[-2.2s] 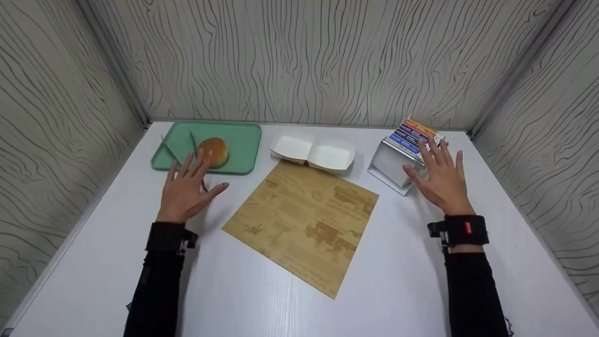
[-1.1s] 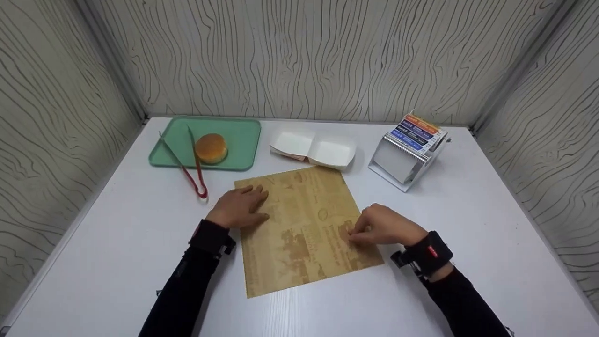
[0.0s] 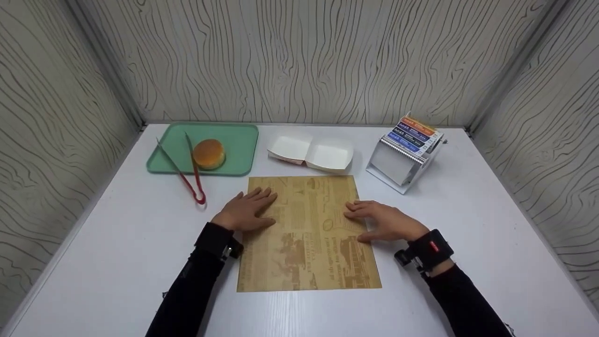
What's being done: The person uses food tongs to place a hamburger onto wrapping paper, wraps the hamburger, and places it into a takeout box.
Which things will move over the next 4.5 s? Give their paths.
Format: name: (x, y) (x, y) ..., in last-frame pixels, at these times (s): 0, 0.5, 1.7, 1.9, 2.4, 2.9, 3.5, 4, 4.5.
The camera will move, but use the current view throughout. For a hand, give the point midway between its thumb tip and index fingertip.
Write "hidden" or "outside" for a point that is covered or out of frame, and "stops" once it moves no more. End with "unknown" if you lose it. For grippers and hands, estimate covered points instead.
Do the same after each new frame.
red-handled metal tongs: (187, 172) (187, 172) (187, 172) (187, 172) (187, 172) (180, 154) (336, 176) (352, 168) (357, 161)
right hand: (359, 235) (359, 235) (359, 235) (359, 235) (359, 235) (360, 227) (339, 183) (353, 176) (369, 178)

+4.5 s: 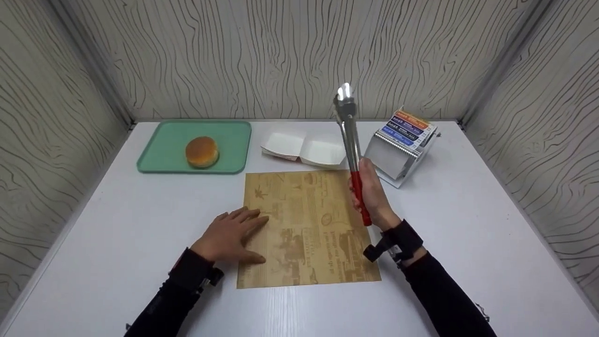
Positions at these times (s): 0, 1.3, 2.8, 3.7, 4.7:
red-handled metal tongs: (353, 156) (234, 158) (248, 162) (355, 222) (357, 230)
hamburger: (201, 152) (201, 152) (206, 146) (305, 204) (306, 217)
right hand: (364, 173) (235, 169) (257, 172) (372, 235) (373, 242)

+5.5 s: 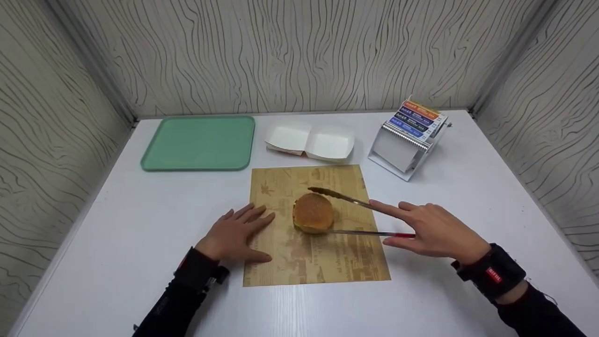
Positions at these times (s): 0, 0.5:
red-handled metal tongs: (367, 220) (379, 154)
right hand: (383, 232) (395, 174)

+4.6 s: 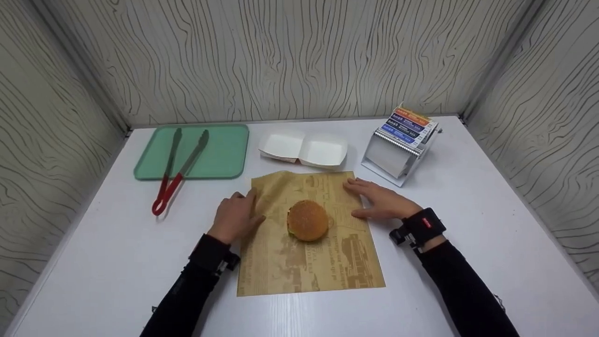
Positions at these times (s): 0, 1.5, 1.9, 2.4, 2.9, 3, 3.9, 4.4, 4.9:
brown printed wrapping paper: (306, 230) (306, 230) (312, 235) (315, 236) (316, 237) (316, 237) (318, 236) (319, 236) (308, 232)
left hand: (268, 213) (271, 189) (314, 228) (318, 244) (321, 257) stops

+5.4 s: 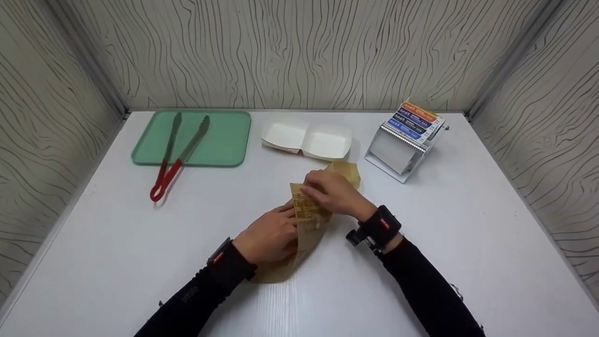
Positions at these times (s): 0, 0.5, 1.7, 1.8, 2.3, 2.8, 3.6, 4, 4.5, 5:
brown printed wrapping paper: (307, 223) (301, 225) (308, 222) (309, 222) (312, 217) (314, 215) (312, 216) (299, 237) (290, 237) (286, 238)
left hand: (315, 241) (298, 220) (320, 224) (321, 224) (320, 228) (319, 229) (319, 229) (319, 222) (304, 219) (305, 226)
right hand: (311, 198) (307, 197) (308, 196) (310, 194) (329, 194) (355, 192) (344, 196) (316, 209) (312, 225) (309, 228)

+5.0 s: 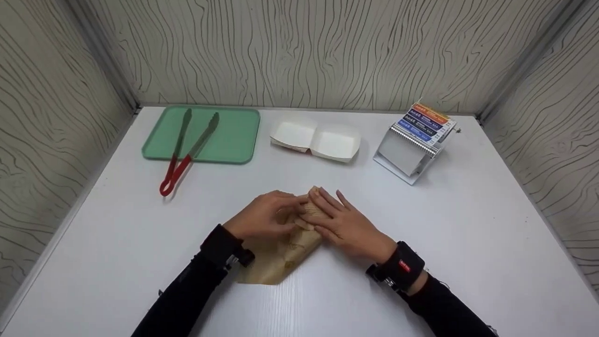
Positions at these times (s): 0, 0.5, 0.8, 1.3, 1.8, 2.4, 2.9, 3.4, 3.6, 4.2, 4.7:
brown printed wrapping paper: (293, 236) (301, 228) (304, 226) (307, 228) (315, 221) (330, 211) (330, 196) (327, 195) (327, 197) (330, 201) (330, 202)
left hand: (312, 225) (302, 226) (298, 228) (284, 237) (297, 235) (325, 193) (323, 186) (315, 185) (315, 186) (326, 191) (325, 192)
right hand: (316, 227) (329, 217) (332, 219) (336, 223) (332, 227) (325, 228) (334, 226) (349, 214) (348, 204) (336, 205) (330, 209)

